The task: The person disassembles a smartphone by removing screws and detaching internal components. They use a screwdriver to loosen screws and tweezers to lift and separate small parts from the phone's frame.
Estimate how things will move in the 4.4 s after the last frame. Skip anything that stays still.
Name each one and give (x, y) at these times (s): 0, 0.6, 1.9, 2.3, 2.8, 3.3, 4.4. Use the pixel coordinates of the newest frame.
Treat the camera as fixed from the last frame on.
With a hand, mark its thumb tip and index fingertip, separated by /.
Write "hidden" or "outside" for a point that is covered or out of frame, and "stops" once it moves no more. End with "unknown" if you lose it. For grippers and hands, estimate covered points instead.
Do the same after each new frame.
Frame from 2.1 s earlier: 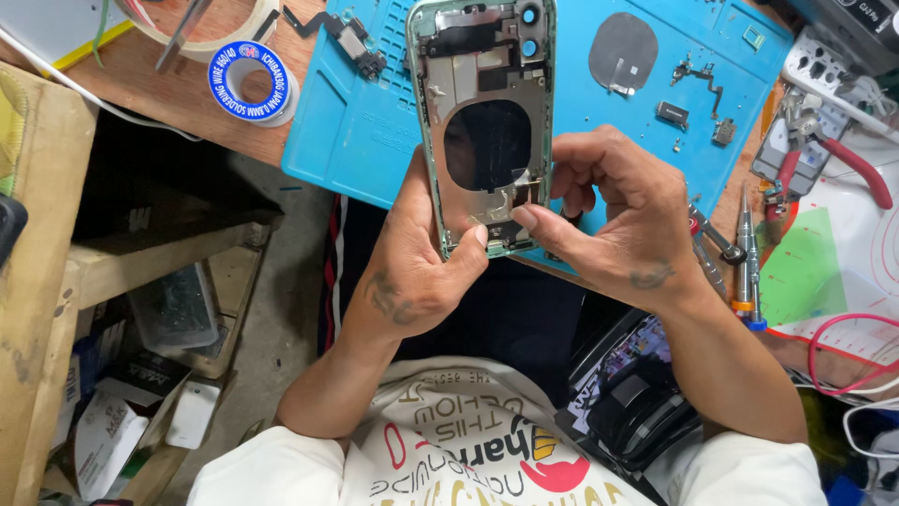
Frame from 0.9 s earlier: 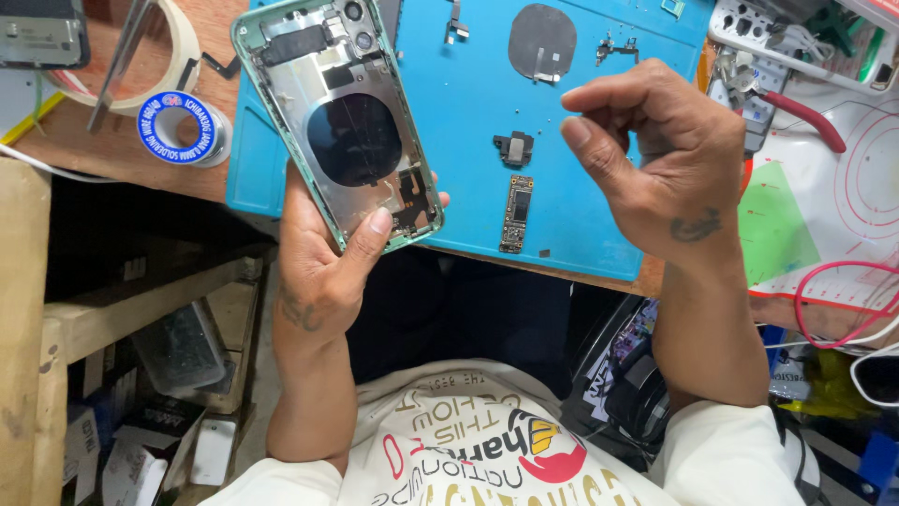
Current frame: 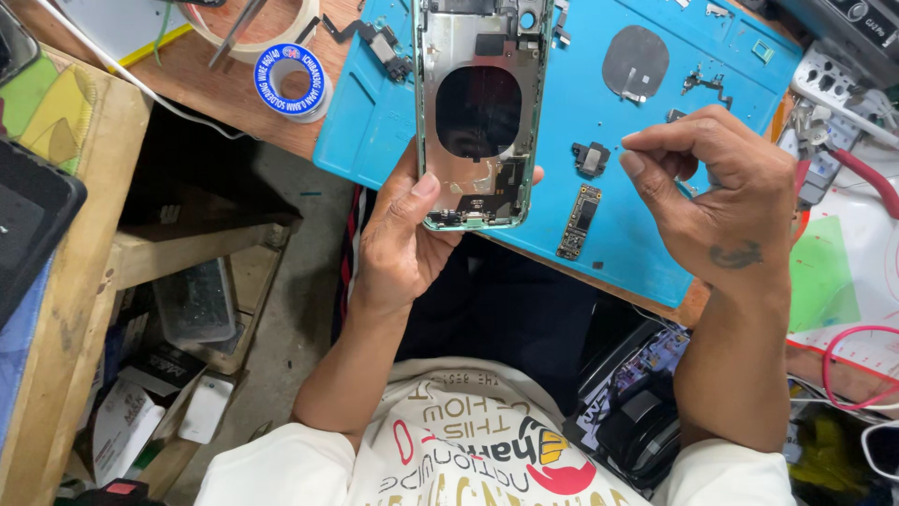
green phone housing: (479, 101) (462, 103) (466, 105) (450, 99) (464, 77) (536, 95) (558, 116)
small black speaker module: (591, 159) (591, 159) (591, 158) (587, 173) (680, 140) (593, 190) (556, 216)
left hand: (432, 181)/(474, 121) (420, 171)/(444, 114) (436, 183)/(458, 128) (431, 183)/(450, 113) (432, 162)/(465, 94) (486, 158)/(532, 111) (499, 169)/(543, 134)
right hand: (626, 152)/(636, 138) (621, 187)/(625, 168) (592, 169)/(613, 143) (588, 185)/(610, 170) (682, 149)/(719, 136) (607, 198)/(628, 178) (575, 220)/(584, 200)

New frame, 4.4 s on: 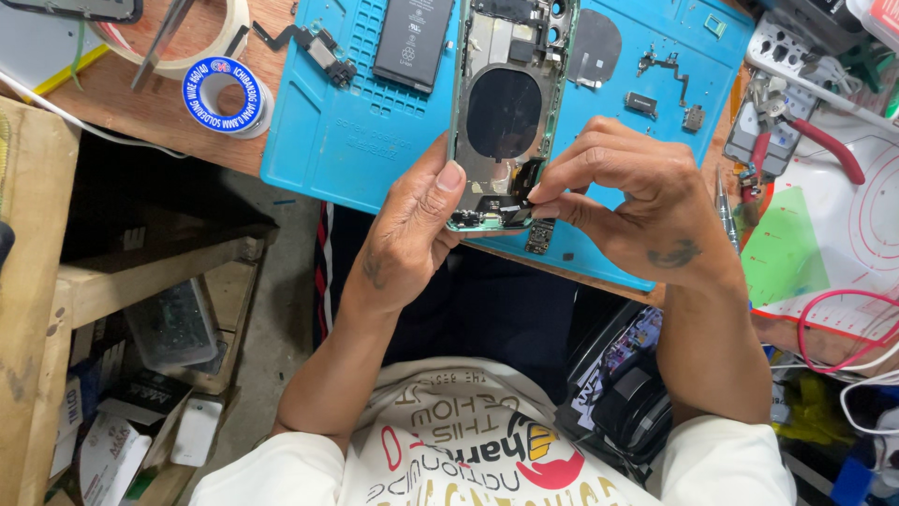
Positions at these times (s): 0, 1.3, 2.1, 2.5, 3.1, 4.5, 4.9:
right hand: (537, 213)/(542, 194) (536, 196)/(545, 188) (536, 199)/(546, 191) (531, 191)/(539, 181) (517, 210)/(533, 181) stops

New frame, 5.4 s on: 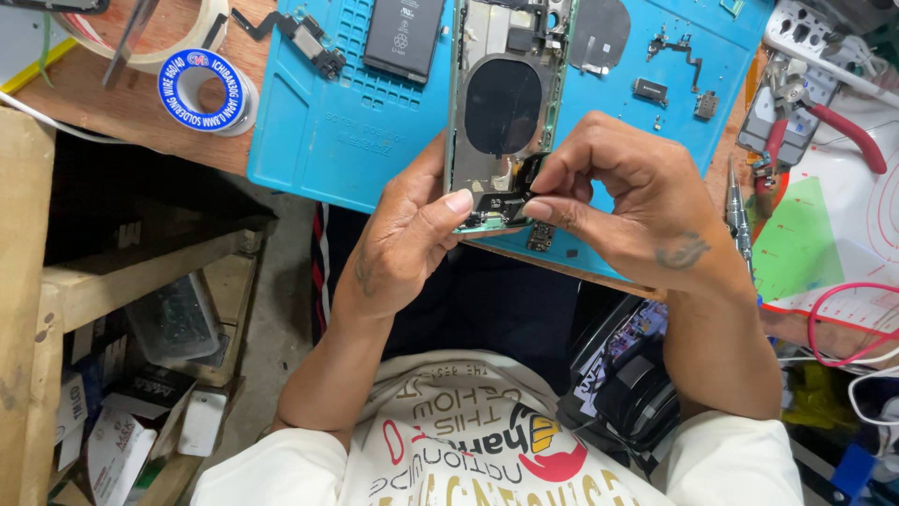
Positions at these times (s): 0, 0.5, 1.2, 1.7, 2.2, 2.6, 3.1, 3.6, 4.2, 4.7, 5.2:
green phone housing: (506, 101) (507, 103) (502, 104) (501, 104) (388, 101) (370, 102) (395, 108) (398, 109) (397, 107) (411, 112) (442, 109)
small black speaker module: (511, 208) (509, 207) (507, 206) (512, 208) (520, 192) (485, 211) (499, 212) stops
silver screwdriver with black cap: (715, 229) (715, 229) (715, 229) (715, 229) (715, 229) (715, 229) (715, 229) (715, 229) (711, 230) (714, 304) hidden
left hand: (460, 198)/(493, 129) (458, 205)/(491, 130) (454, 201)/(488, 131) (459, 198)/(490, 136) (382, 218)/(389, 124) (374, 218)/(375, 119) (394, 218)/(410, 121) (394, 218)/(413, 125) (393, 216)/(415, 127) (404, 207)/(423, 140) (436, 242)/(447, 165)
right hand: (532, 213)/(542, 194) (530, 205)/(537, 188) (528, 202)/(536, 185) (540, 204)/(548, 196) (538, 193)/(548, 179) (490, 205)/(499, 190) (725, 241)/(733, 217) (750, 220)/(748, 200) (700, 223)/(720, 202) (756, 264)/(795, 242) (581, 300)/(601, 286)

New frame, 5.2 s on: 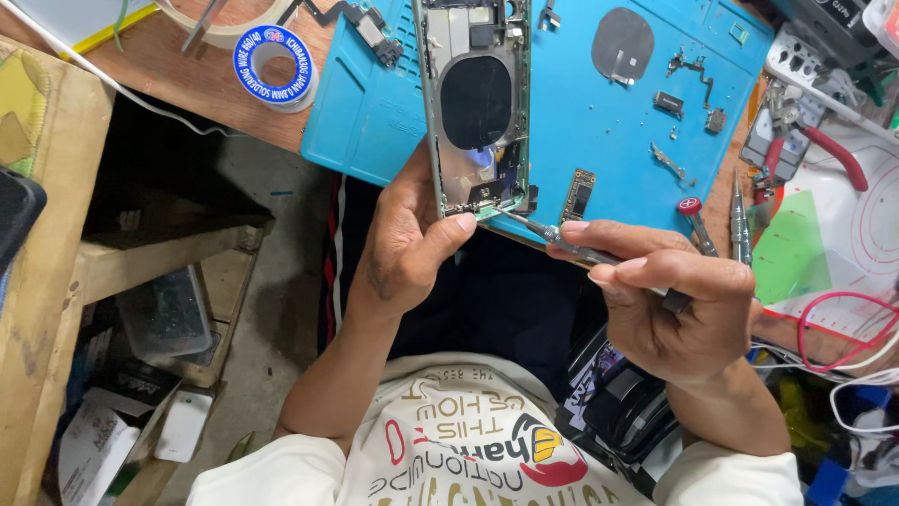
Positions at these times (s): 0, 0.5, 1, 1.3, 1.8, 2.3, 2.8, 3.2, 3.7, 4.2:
green phone housing: (476, 98) (472, 103) (470, 103) (470, 104) (461, 98) (457, 97) (439, 92) (439, 88) (441, 82) (450, 94)
silver screwdriver with black cap: (590, 256) (573, 251) (577, 252) (577, 251) (567, 243) (543, 234) (566, 241) (570, 231) (572, 210) (589, 229)
left hand: (463, 224)/(474, 153) (474, 228)/(466, 136) (477, 226)/(467, 131) (477, 227)/(466, 131) (474, 217)/(469, 135) (469, 214)/(469, 142) (467, 216)/(464, 144) (469, 211)/(467, 138) (472, 208)/(462, 126) (472, 214)/(467, 135)
right hand: (608, 273)/(628, 259) (585, 273)/(598, 264) (584, 272)/(598, 264) (584, 271)/(597, 263) (548, 241)/(604, 232) (527, 253)/(571, 233) (514, 263)/(588, 226) (519, 244)/(599, 217) (541, 227)/(599, 212) (538, 242)/(612, 189)

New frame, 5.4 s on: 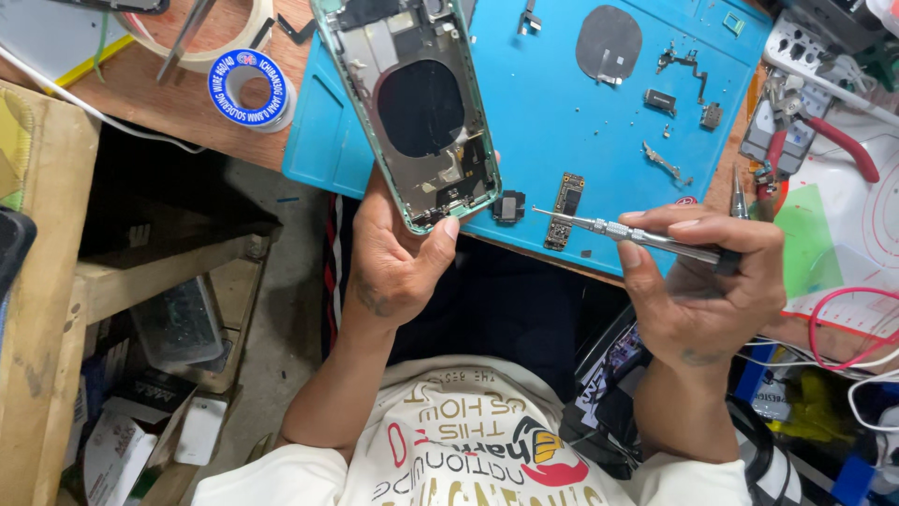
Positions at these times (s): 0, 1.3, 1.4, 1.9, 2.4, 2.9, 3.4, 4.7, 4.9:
green phone housing: (413, 104) (413, 100) (410, 102) (417, 100) (423, 102) (429, 106) (431, 107) (425, 109) (435, 111)
small black speaker module: (510, 207) (510, 207) (510, 207) (510, 207) (510, 207) (510, 207) (510, 207) (513, 216) (536, 222)
silver screwdriver with black cap: (641, 238) (664, 246) (661, 244) (659, 236) (657, 237) (665, 228) (666, 227) (679, 250) (679, 250)
left hand: (450, 222)/(436, 137) (448, 225)/(438, 137) (445, 222)/(441, 136) (450, 222)/(437, 134) (450, 227)/(438, 147) (454, 229)/(445, 151) (454, 231)/(448, 152) (454, 235)/(441, 149) (460, 234)/(442, 143)
right hand: (630, 241)/(690, 233) (653, 254)/(675, 248) (653, 253)/(673, 246) (657, 242)/(673, 238) (658, 245)/(673, 240) (650, 248)/(679, 226) (654, 243)/(678, 222) (520, 226)/(529, 205) (541, 228)/(549, 213)

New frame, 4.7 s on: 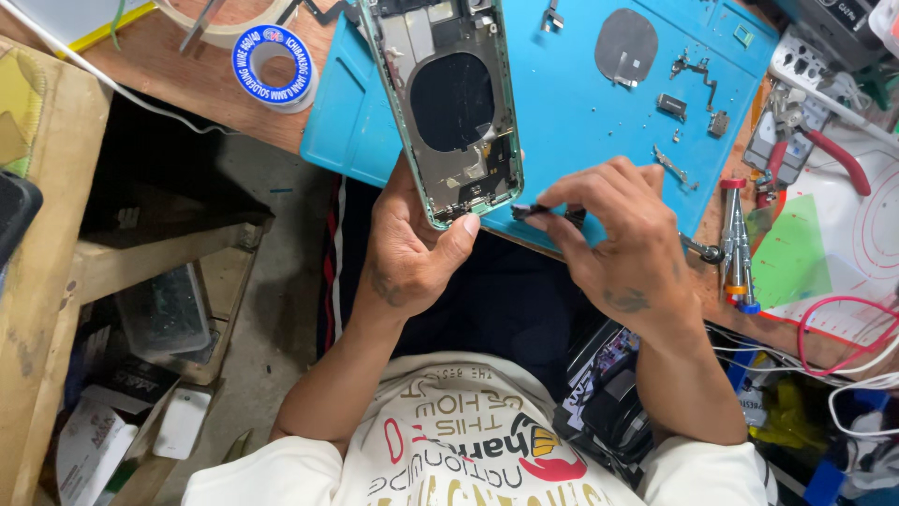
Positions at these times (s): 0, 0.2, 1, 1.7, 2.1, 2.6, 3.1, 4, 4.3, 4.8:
green phone housing: (448, 98) (457, 101) (476, 105) (476, 107) (476, 108) (481, 111) (481, 115) (477, 112) (485, 111) (461, 103)
small black speaker module: (530, 211) (554, 217) (494, 204) (497, 199) (497, 200) (498, 202) (500, 206) (507, 206) (513, 207) (519, 195)
left hand: (470, 227)/(461, 140) (476, 227)/(462, 134) (477, 232)/(479, 156) (475, 231)/(478, 147) (477, 232)/(475, 146) (476, 231)/(482, 152) (481, 225)/(478, 142) (480, 196)/(484, 155) (471, 199)/(484, 138) (484, 195)/(484, 150)
right hand: (534, 222)/(546, 200) (559, 224)/(571, 207) (523, 202)/(514, 184) (521, 200)/(512, 178) (516, 198)/(510, 187) (519, 206)/(505, 191) (520, 206)/(513, 192) (514, 206)/(511, 184) (517, 203)/(516, 184) (567, 219)/(572, 195)

